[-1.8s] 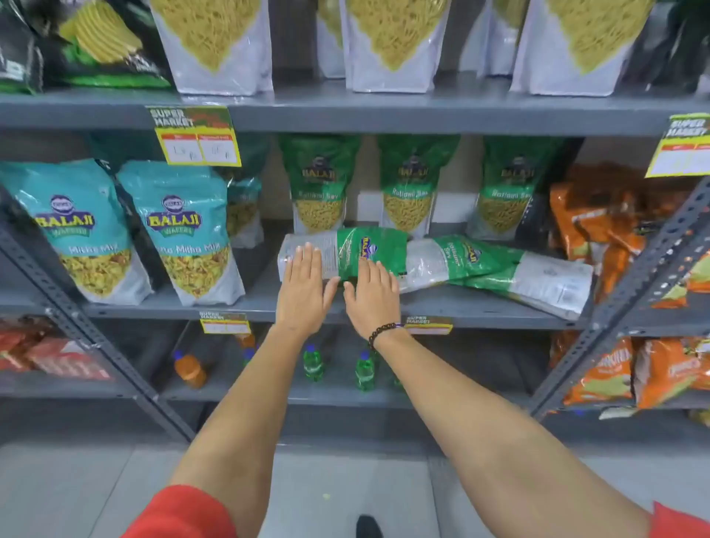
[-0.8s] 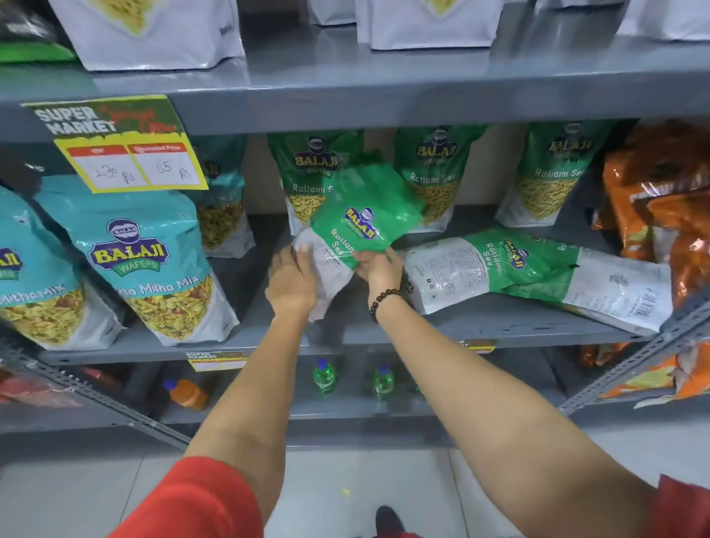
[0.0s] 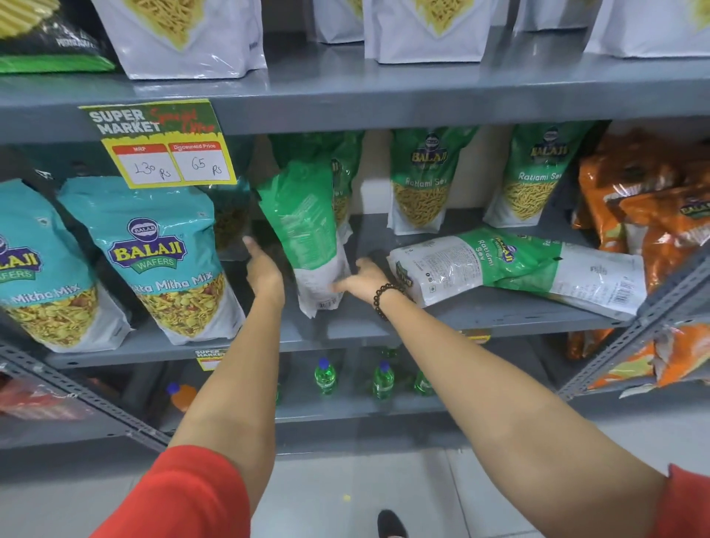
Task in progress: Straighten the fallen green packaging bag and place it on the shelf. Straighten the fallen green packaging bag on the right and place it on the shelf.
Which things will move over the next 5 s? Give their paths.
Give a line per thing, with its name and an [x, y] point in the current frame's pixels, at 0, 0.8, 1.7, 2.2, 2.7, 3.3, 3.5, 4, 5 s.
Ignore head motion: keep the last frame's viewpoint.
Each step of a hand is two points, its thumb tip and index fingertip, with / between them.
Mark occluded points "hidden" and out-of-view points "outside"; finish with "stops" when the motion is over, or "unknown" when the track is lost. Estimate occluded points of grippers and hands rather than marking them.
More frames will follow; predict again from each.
green Balaji snack bag: [311, 235] [315, 231] [314, 253] [314, 256] [306, 261] stops
green Balaji snack bag: [475, 262] [475, 262] [475, 262] [475, 262] [475, 262] [468, 258] [463, 255] [457, 219] [446, 228]
left hand: [243, 237]/[261, 256] [314, 271]/[297, 248] [310, 295]/[289, 275] [315, 291]/[257, 273] [440, 252]/[420, 225] [461, 231]/[459, 244] [461, 220]/[446, 230] [399, 233]/[393, 244] [412, 233]/[396, 239]
right hand: [327, 288]/[357, 264] [327, 266]/[347, 250] [325, 295]/[353, 275] [358, 267]/[387, 262] [466, 254]/[484, 265] [468, 253]/[508, 259] [465, 253]/[509, 251] [468, 232]/[519, 204] [479, 266]/[502, 248]

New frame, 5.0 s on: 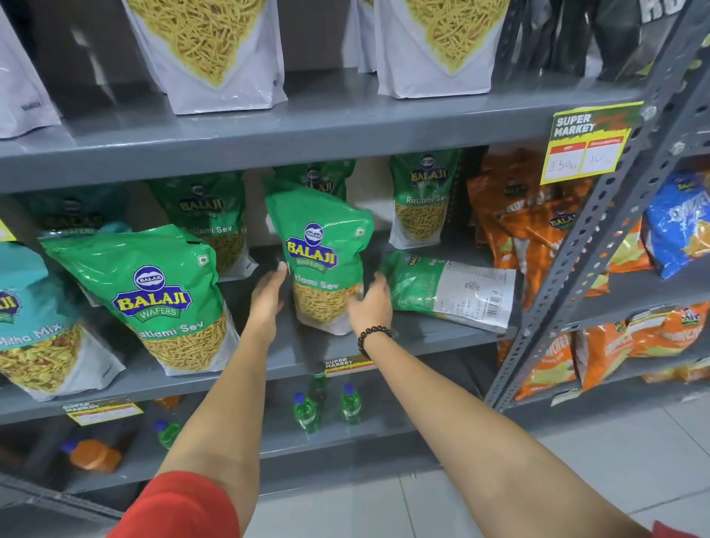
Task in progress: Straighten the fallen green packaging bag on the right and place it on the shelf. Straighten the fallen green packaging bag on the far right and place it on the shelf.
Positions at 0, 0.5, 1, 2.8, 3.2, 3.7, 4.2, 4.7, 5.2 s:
green Balaji snack bag: [322, 257] [323, 257] [333, 274] [323, 277] stops
green Balaji snack bag: [446, 289] [446, 289] [446, 289] [440, 284] [439, 279] [438, 228] [440, 232] [447, 229] [444, 227]
left hand: [285, 265]/[280, 271] [330, 293]/[300, 277] [340, 309]/[306, 293] [412, 274]/[407, 290] [395, 262]/[387, 288] [395, 207]/[389, 216] [391, 228]/[398, 243] [411, 255]/[410, 253] [426, 257]/[408, 242]
right hand: [351, 292]/[377, 272] [335, 285]/[350, 271] [346, 303]/[356, 286] [447, 250]/[454, 251] [460, 248]/[459, 251] [477, 244]/[473, 235] [452, 269]/[473, 235] [484, 256]/[498, 235] [461, 254]/[478, 242]

